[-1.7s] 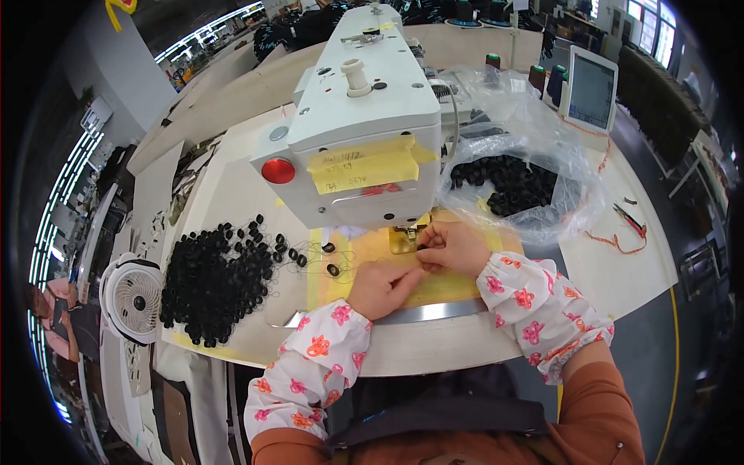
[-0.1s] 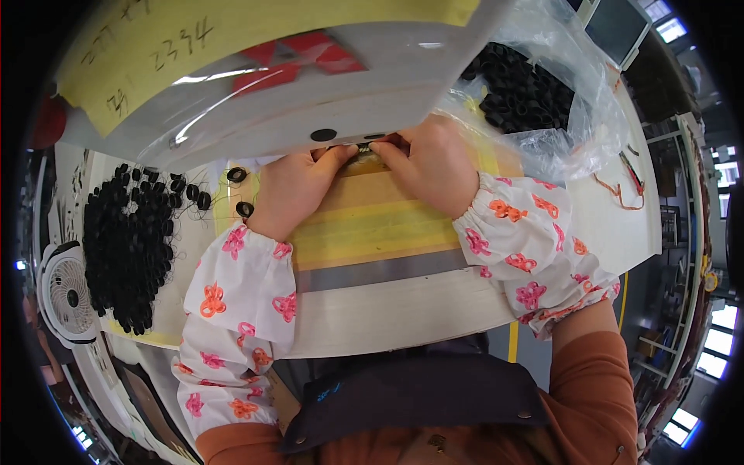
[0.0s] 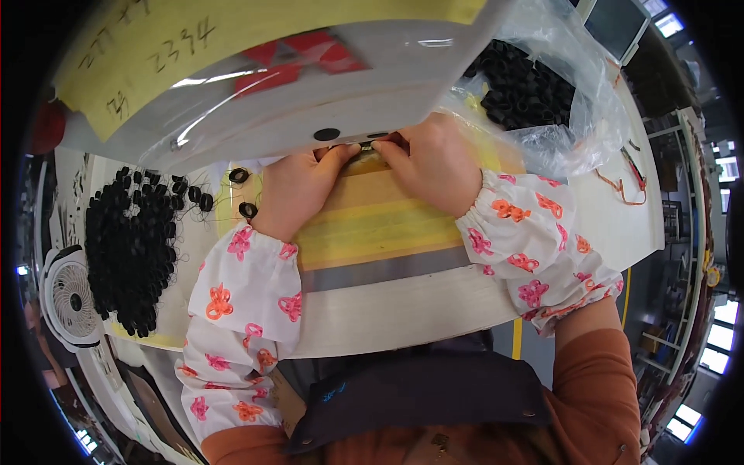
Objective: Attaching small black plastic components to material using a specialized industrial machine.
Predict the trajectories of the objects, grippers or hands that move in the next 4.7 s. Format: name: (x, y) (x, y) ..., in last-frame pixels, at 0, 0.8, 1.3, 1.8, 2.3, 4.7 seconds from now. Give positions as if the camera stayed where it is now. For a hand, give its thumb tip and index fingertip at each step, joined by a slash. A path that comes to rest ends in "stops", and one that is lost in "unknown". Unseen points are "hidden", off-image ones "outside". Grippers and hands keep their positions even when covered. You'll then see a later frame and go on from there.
small black loop: (366, 146) (361, 139) (359, 147) (275, 185) (246, 198) (246, 198)
left hand: (350, 147)/(340, 154) (351, 140)/(340, 150) (349, 168)/(331, 180) (270, 177)/(264, 161) (347, 154)/(333, 151) (353, 141)/(344, 142)
right hand: (387, 141)/(393, 138) (379, 136)/(384, 129) (375, 136)/(385, 128) (455, 57)/(452, 46) (392, 173)/(389, 168) (379, 138)/(382, 131)

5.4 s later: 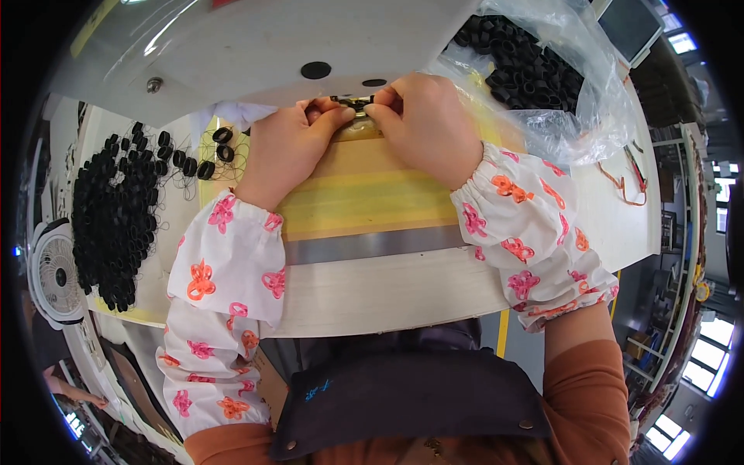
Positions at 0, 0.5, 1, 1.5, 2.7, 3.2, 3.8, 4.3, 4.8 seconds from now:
small black loop: (358, 106) (353, 91) (371, 127) (376, 217) (361, 108) (364, 109) (368, 105) (357, 104) (356, 107)
left hand: (350, 112)/(327, 117) (344, 101)/(320, 110) (362, 174)/(373, 159) (371, 131)/(365, 131) (353, 113)/(333, 125) (351, 111)/(338, 121) (349, 110)/(340, 113) (345, 109)/(330, 121) (341, 120)/(327, 123)
right hand: (376, 107)/(389, 103) (371, 99)/(384, 95) (367, 138)/(377, 128) (379, 212)/(375, 199) (382, 110)/(388, 105) (387, 109)/(392, 105) (389, 105)/(396, 103) (375, 104)/(383, 100) (372, 104)/(383, 99)

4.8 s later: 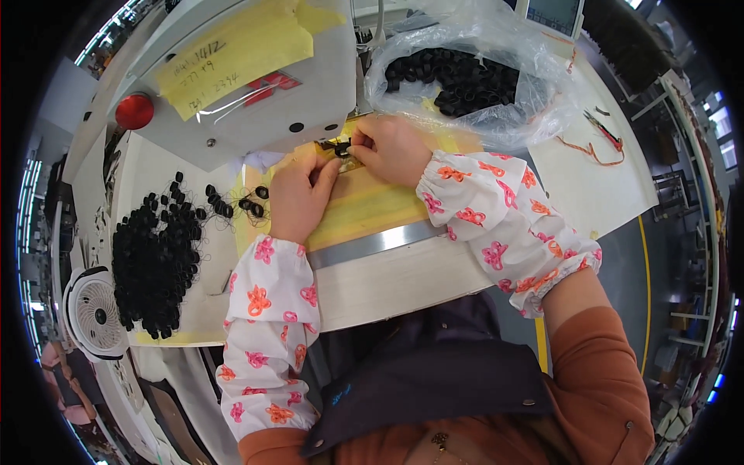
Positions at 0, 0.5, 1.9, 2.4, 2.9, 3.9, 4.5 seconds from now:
small black loop: (342, 150) (271, 194) (257, 196) stops
left hand: (334, 163)/(325, 167) (268, 188)/(263, 181) (343, 175)/(341, 160) (334, 168)/(337, 158) (350, 171)/(343, 172) (344, 176)/(337, 171) (342, 155)/(335, 155)
right hand: (355, 146)/(363, 141) (436, 80)/(432, 74) (352, 171)/(357, 170) (348, 162)/(347, 155) (356, 173)/(351, 159) (355, 172)/(357, 159) (359, 146)/(360, 140)

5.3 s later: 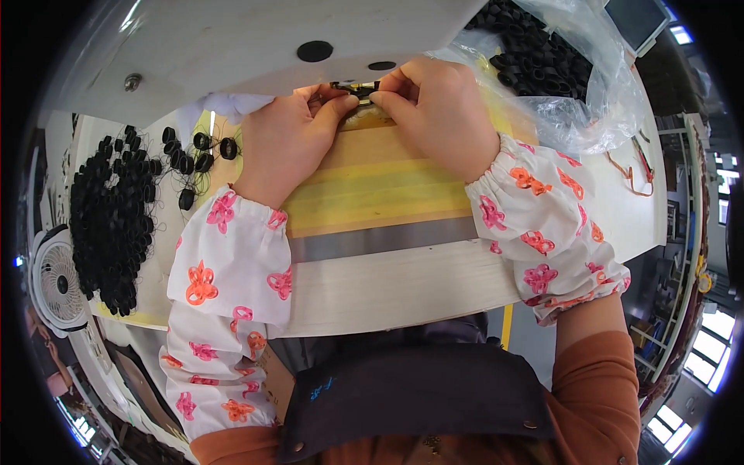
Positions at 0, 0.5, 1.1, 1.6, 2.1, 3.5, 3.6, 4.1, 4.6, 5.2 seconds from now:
small black loop: (363, 93) (356, 93) (354, 94) (373, 161) (361, 124) (360, 105) (360, 105) (359, 107) (351, 102) (338, 122)
left hand: (344, 98)/(332, 100) (338, 99)/(327, 100) (333, 108)/(319, 103) (342, 134)/(347, 124) (339, 134)/(342, 114) (357, 101)/(322, 114) (358, 100)/(326, 107) (352, 104)/(324, 110) (341, 102)/(322, 113) (327, 158)/(307, 159)
right hand: (383, 96)/(393, 89) (373, 95)/(385, 88) (369, 97)/(388, 92) (369, 167)/(372, 152) (365, 122)/(375, 117) (385, 101)/(390, 96) (384, 100)/(390, 95) (381, 101)/(389, 96) (372, 99)/(380, 96) (382, 97)/(390, 89)

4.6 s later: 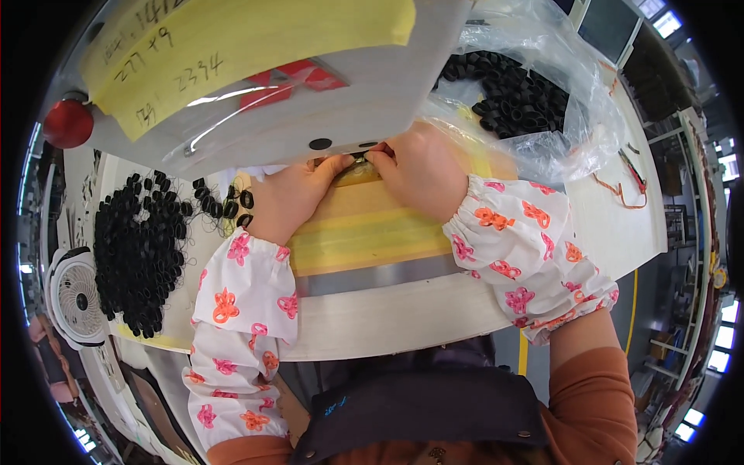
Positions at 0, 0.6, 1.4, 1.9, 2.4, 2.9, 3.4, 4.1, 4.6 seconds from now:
small black loop: (359, 156) (349, 174) (272, 194) (272, 194) (272, 194) (272, 194) (272, 194) hidden hidden
small black loop: hidden hidden hidden (389, 160) (362, 183) hidden hidden (366, 156) (365, 151)
left hand: (350, 157)/(335, 165) (340, 205)/(323, 206) (347, 176)/(339, 153) (346, 161)/(338, 153) (374, 190)/(363, 185) (364, 197)/(360, 193) (366, 194)/(359, 188) (357, 165)/(351, 159) (352, 158)/(345, 156)
right hand: (376, 153)/(383, 150) (384, 150)/(391, 143) (467, 104)/(461, 91) (385, 170)/(397, 152) (379, 196)/(375, 181) (378, 199)/(359, 189) (374, 200)/(356, 182) (380, 161)/(381, 149) (379, 151)/(383, 143)

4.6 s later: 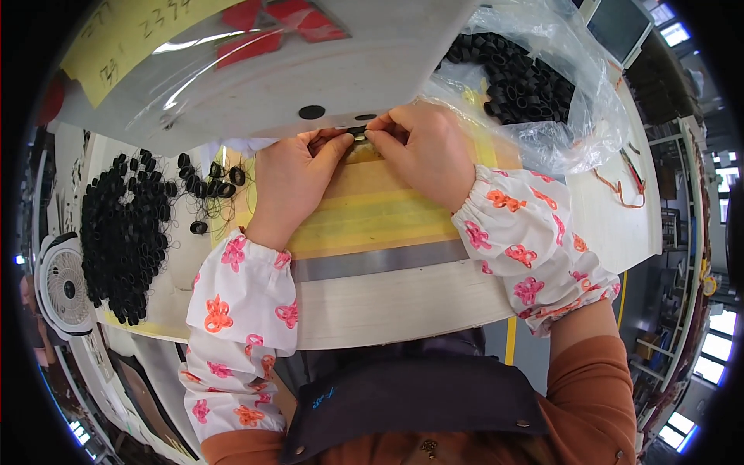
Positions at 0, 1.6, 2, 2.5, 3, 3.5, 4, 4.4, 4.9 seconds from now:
small black loop: (358, 131) (356, 132) (359, 140) (364, 196) (358, 156) (360, 135) stops
left hand: (345, 138)/(337, 137) (336, 135)/(326, 134) (357, 184)/(372, 170) (346, 154)/(347, 147) (349, 167)/(349, 147) (351, 143)/(338, 142) (348, 137)/(337, 144) (346, 138)/(343, 140) (350, 137)/(329, 146)
right hand: (374, 132)/(378, 124) (372, 122)/(382, 116) (364, 148)/(371, 139) (364, 200)/(365, 184) (365, 155)/(368, 148) (376, 139)/(379, 132) (380, 136)/(383, 131) (380, 136)/(388, 129) (374, 135)/(385, 128)

